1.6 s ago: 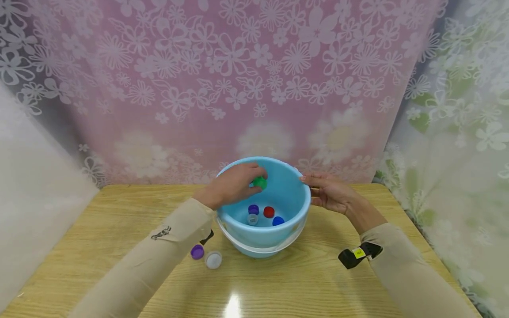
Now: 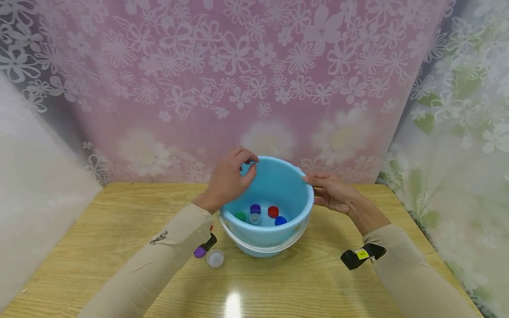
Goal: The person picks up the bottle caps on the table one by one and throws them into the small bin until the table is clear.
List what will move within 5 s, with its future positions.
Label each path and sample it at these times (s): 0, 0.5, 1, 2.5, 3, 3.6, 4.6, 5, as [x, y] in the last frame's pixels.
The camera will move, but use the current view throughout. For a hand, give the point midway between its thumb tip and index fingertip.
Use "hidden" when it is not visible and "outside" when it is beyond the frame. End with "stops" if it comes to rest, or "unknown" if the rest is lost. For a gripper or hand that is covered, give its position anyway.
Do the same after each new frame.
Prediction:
small white bottle cap: [192, 229] [192, 229] [192, 229] [191, 228] [191, 228] [192, 229] [185, 198] [194, 181]
left hand: [261, 164] [220, 160] [210, 201] [201, 229] [202, 229] [203, 229] [197, 199] [206, 182]

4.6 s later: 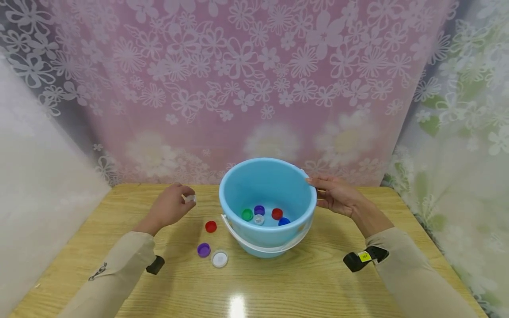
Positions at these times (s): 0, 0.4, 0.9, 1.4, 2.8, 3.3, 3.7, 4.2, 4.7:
small white bottle cap: [190, 199] [198, 182] [223, 170] [254, 174] [270, 187] [271, 191] [258, 208] stops
left hand: [201, 199] [210, 183] [234, 172] [265, 177] [279, 189] [278, 189] [270, 168] [223, 178] [219, 213]

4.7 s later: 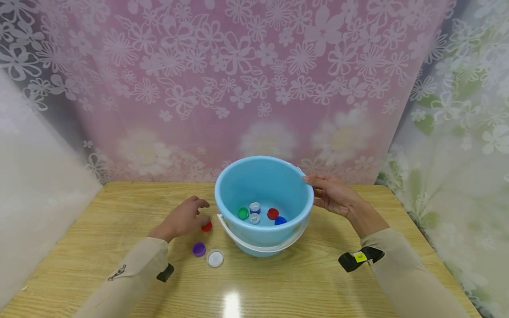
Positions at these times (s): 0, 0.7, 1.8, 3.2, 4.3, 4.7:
red bottle cap: [207, 226] [207, 225] [205, 224] [212, 159] [245, 176] [249, 179]
left hand: [215, 212] [216, 227] [213, 228] [224, 161] [256, 179] [261, 181]

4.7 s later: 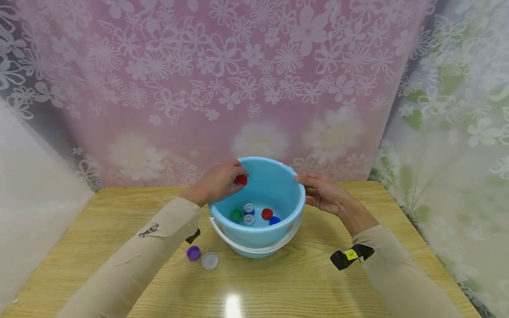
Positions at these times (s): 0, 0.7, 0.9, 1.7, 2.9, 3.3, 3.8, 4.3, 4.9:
red bottle cap: [241, 180] [242, 181] [243, 181] [239, 220] stops
purple bottle cap: [193, 253] [193, 253] [193, 253] [193, 253] [193, 253] [191, 252] [190, 251] [191, 251] [181, 229]
left hand: [252, 182] [253, 184] [253, 184] [232, 160] [205, 240] [204, 250] [204, 252] [204, 252] [196, 229]

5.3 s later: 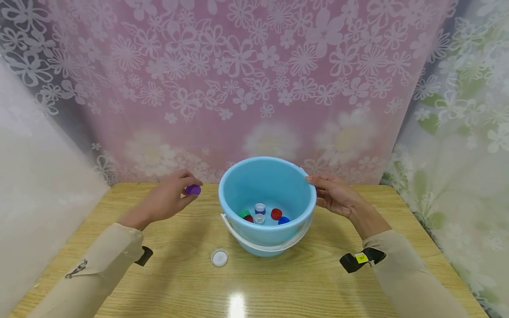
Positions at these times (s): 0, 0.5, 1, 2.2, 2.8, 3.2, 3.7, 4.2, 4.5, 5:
purple bottle cap: [192, 190] [208, 165] [240, 153] [293, 160] [284, 185] [283, 186] [282, 186] [270, 207] stops
left hand: [206, 192] [221, 166] [254, 156] [303, 165] [292, 193] [289, 192] [290, 190] [291, 183] [290, 176] [277, 170]

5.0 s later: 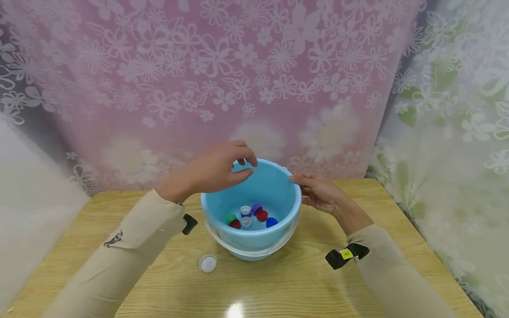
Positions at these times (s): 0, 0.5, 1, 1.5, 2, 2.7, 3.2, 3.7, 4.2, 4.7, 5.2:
large white bottle cap: [208, 263] [208, 263] [208, 263] [207, 262] [209, 265] [207, 266] [207, 267] [198, 253] [184, 224] [194, 191] [231, 185]
left hand: [259, 171] [215, 207] [206, 247] [219, 261] [220, 266] [218, 268] [219, 268] [210, 254] [198, 225] [207, 194] [245, 190]

